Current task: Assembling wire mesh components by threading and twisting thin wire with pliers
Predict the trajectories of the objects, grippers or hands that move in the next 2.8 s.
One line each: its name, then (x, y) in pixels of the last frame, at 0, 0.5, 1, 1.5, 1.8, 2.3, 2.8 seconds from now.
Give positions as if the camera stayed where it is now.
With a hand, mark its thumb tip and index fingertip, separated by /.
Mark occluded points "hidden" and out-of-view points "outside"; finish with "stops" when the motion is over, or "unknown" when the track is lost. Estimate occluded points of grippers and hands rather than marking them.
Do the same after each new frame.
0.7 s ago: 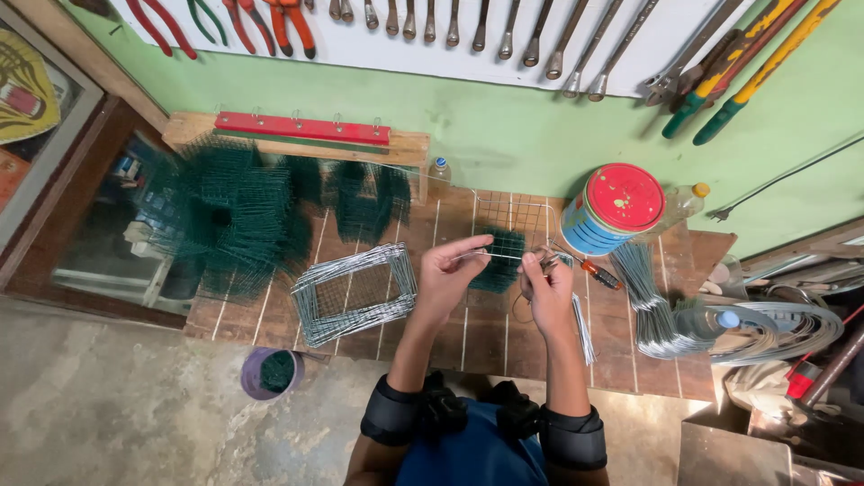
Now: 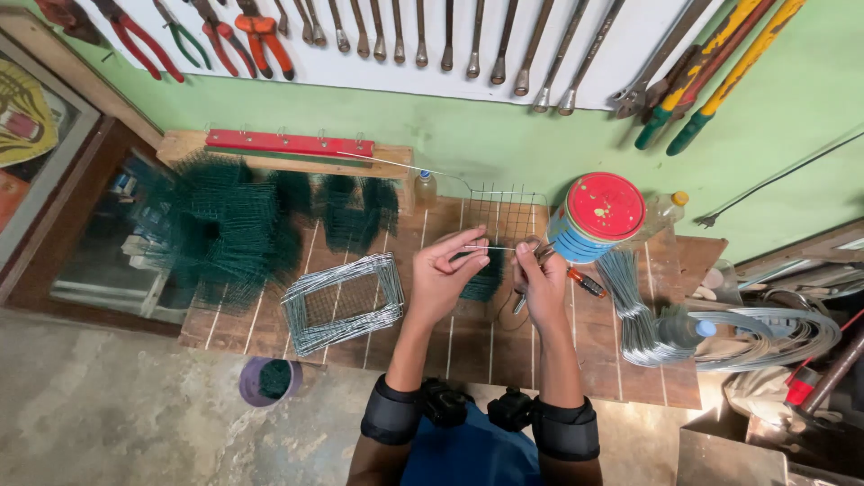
wire mesh panel with long wire arm: (504, 220) (512, 225) (517, 225) (535, 230) (539, 237) (538, 239) (522, 234)
small pliers: (539, 261) (549, 263) (551, 265) (567, 268) (573, 274) (573, 275) (561, 269)
left hand: (484, 260)/(480, 228) (499, 252)/(494, 237) (498, 252)/(493, 239) (502, 255)/(511, 242) (511, 259)/(515, 249) (513, 264)/(518, 249) (497, 261)/(500, 247)
right hand: (525, 245)/(520, 261) (537, 250)/(534, 265) (537, 252)/(534, 264) (557, 255)/(552, 267) (562, 261)/(559, 273) (562, 262)/(556, 276) (547, 258)/(543, 274)

